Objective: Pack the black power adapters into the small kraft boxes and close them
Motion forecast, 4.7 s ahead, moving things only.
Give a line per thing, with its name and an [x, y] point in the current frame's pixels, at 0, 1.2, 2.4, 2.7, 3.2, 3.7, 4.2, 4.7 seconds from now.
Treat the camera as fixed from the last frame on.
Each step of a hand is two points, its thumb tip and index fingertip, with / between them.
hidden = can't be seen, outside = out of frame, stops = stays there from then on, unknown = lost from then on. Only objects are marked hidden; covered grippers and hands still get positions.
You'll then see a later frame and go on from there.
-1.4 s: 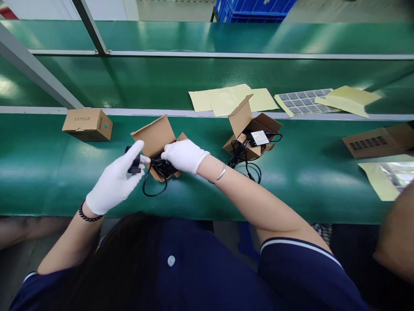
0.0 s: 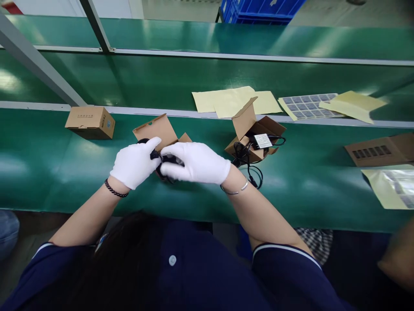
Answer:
black power adapter with cord: [168, 164] [171, 166] [178, 162] [173, 165] [176, 162] [175, 164] [169, 165] [173, 164]
black ring-shaped plastic bracket: [149, 149] [169, 151] [183, 135] [190, 134] [202, 138] [175, 153] [169, 155] hidden
left hand: [155, 156]/[157, 142] [161, 161]/[158, 167] [173, 172]/[172, 164] [175, 169]/[177, 165] [177, 157]/[169, 159] [173, 163]/[173, 161] [165, 166]/[157, 168] [173, 184]/[167, 161]
right hand: [163, 167]/[161, 157] [175, 156]/[174, 155] [187, 133]/[184, 131] [183, 138]/[181, 131] [184, 147]/[184, 139] [183, 151]/[180, 142] [174, 147]/[174, 146] [169, 154]/[171, 158]

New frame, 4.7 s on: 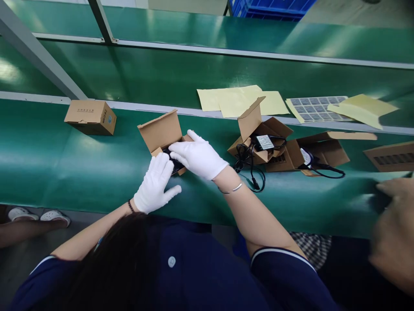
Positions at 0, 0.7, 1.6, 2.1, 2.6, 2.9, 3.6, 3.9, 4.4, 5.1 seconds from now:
small kraft box: [167, 147] [172, 143] [176, 136] [179, 144] [176, 141] [177, 141] [169, 153] [167, 151] [172, 153] hidden
small kraft box: [307, 154] [307, 154] [307, 154] [307, 154] [307, 154] [307, 154] [307, 154] [307, 154] [307, 154] [285, 158]
black power adapter with cord: [175, 164] [181, 160] [183, 147] hidden hidden hidden hidden hidden hidden hidden
left hand: [174, 184]/[169, 161] [176, 169]/[183, 157] [174, 156]/[178, 154] [165, 158]/[163, 148] [166, 151]/[169, 141] [168, 156]/[168, 142] [197, 148]/[194, 134] [183, 148]/[178, 136] [179, 161]/[172, 145] [225, 88]/[222, 103]
right hand: [172, 153]/[173, 157] [187, 150]/[183, 151] [187, 135]/[191, 114] [195, 136]/[186, 135] [184, 149]/[181, 137] [179, 158]/[179, 139] [175, 158]/[172, 148] [175, 156]/[171, 151] [177, 156]/[173, 141] [302, 152]/[310, 148]

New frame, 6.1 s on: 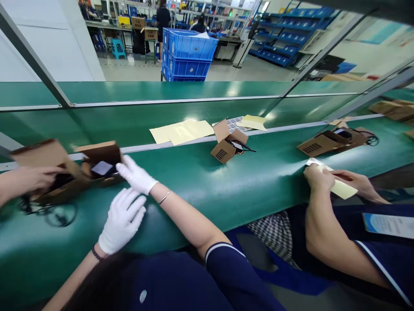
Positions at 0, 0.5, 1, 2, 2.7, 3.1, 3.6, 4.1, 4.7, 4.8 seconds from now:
small kraft box: [102, 166] outside stops
small kraft box: [228, 145] [223, 142] [195, 161] [138, 181] [134, 189] [129, 191] [124, 197] [127, 195] [117, 200] [117, 199]
black power adapter with cord: [237, 145] [217, 155] [197, 164] [155, 171] [154, 173] [148, 181] [142, 196] [142, 204] [125, 210] [125, 210]
left hand: [140, 208]/[146, 201] [97, 196]/[90, 181] [139, 198]/[142, 189] [129, 181]/[138, 185] [137, 202]/[130, 205] [144, 201]/[142, 200] [141, 217]/[144, 214] [145, 222]/[145, 223] [100, 212]/[117, 204] [110, 206]/[119, 206]
right hand: [116, 165]/[119, 155] [211, 139]/[219, 134] [174, 174]/[182, 168] [157, 174]/[156, 169] [158, 171]/[155, 163] [150, 191]/[142, 175] [153, 183]/[145, 185] [146, 193]/[148, 198] [136, 194]/[136, 195] [134, 195]/[136, 195]

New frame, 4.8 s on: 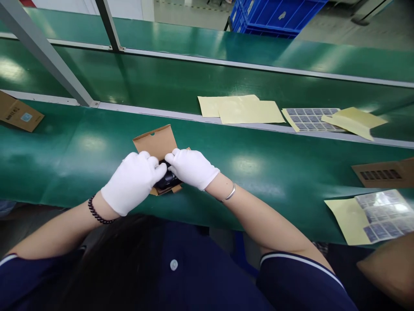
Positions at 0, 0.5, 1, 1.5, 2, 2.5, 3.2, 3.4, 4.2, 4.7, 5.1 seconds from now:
small kraft box: [162, 164] [162, 163] [163, 162] [162, 163] [165, 162] [164, 157] [162, 154] [162, 156] [166, 156] [169, 155] [174, 153]
black power adapter with cord: [167, 176] [167, 173] [169, 169] [166, 176] [167, 170] [165, 170] [163, 173] [164, 173] [170, 168] [173, 165] [179, 163]
black ring-shaped plastic bracket: hidden [158, 202] [159, 194] [160, 196] [157, 196] [158, 193] [159, 161] [159, 160] [169, 163] [173, 161] [179, 159]
left hand: [152, 167]/[158, 170] [141, 182]/[163, 175] [151, 189]/[164, 176] [154, 190]/[162, 180] [154, 186]/[167, 179] [153, 186]/[157, 176] [152, 156]/[158, 147] [163, 159]/[163, 148] [169, 183]/[172, 170] [171, 183]/[175, 168] [173, 179]/[177, 168]
right hand: [171, 163]/[172, 163] [174, 163]/[168, 161] [174, 163]/[170, 160] [176, 173]/[164, 172] [173, 160]/[175, 159] [168, 165]/[165, 166] [161, 164]/[159, 153] [172, 157]/[172, 157] [181, 160]/[182, 165] [184, 153]/[184, 158] [202, 141]/[198, 132]

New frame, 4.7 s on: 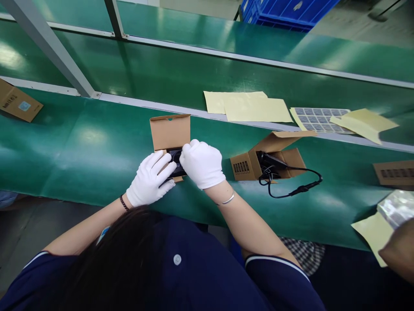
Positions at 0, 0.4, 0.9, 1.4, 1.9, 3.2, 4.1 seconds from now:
small kraft box: [173, 151] [178, 150] [183, 151] [182, 150] [183, 150] [39, 108] [39, 108]
small kraft box: [267, 161] [267, 161] [267, 161] [267, 161] [267, 161] [207, 151] [198, 148]
left hand: [174, 180]/[178, 165] [176, 177]/[181, 166] [168, 165]/[170, 159] [169, 164]/[175, 151] [174, 168]/[175, 153] [164, 144]/[163, 132] [195, 149]/[191, 152]
right hand: [188, 150]/[188, 155] [207, 138]/[203, 129] [202, 150]/[194, 145] [186, 164]/[184, 156] [178, 167]/[177, 161] [231, 149]/[228, 142] unknown

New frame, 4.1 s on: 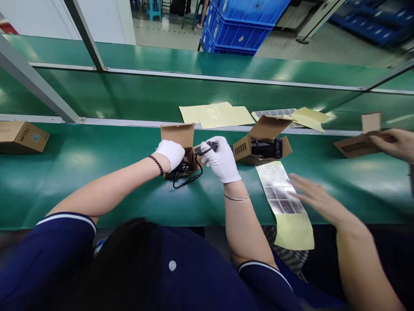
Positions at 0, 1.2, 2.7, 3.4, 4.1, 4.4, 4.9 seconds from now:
small kraft box: [179, 155] [165, 157] [167, 153] [169, 152] [171, 151] [171, 151] [170, 147]
black ring-shaped plastic bracket: hidden [141, 142] [156, 185] [151, 182] [148, 180] [153, 181] [170, 149]
left hand: [177, 157]/[174, 160] [133, 144]/[133, 140] [150, 177]/[154, 179] [145, 179]/[151, 177] [146, 186]/[145, 174] [149, 188]/[154, 181] [169, 172]/[171, 158]

